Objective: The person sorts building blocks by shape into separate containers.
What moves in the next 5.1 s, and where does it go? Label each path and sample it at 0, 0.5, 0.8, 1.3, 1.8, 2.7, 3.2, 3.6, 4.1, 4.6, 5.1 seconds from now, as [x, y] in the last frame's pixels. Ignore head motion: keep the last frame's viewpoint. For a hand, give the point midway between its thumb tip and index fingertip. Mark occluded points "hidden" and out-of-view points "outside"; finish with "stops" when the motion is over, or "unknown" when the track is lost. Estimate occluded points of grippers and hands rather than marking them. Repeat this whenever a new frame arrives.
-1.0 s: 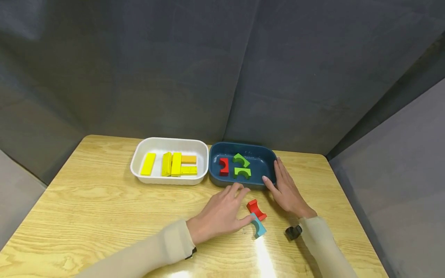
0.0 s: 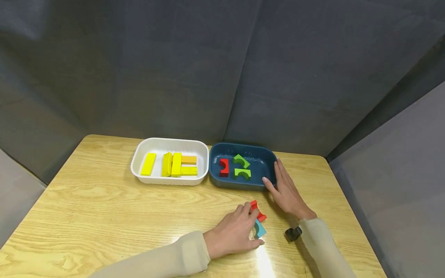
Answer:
light blue arch block: [259, 227] [259, 227] [259, 229] [257, 230] [254, 229] [245, 225] [237, 213] [237, 201] [244, 183] [245, 173] [244, 163]
left hand: [265, 225] [264, 224] [264, 224] [261, 225] [259, 226] [249, 221] [243, 210] [243, 198] [250, 181] [250, 171] [249, 161]

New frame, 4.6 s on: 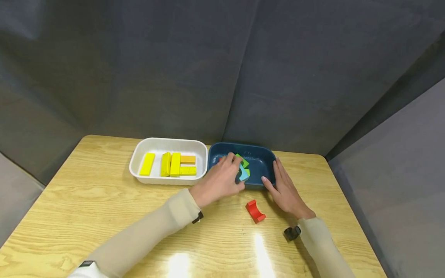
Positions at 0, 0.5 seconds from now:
light blue arch block: [243, 172] [242, 162]
left hand: [248, 170] [248, 160]

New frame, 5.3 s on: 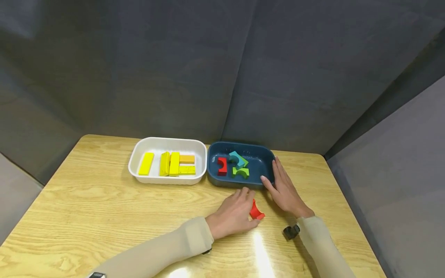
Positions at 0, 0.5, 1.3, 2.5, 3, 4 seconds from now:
red arch block: [256, 211] [257, 213] [258, 215] [252, 217] [247, 218] [237, 193]
left hand: [262, 205] [265, 206] [265, 210] [258, 211] [252, 213] [246, 190]

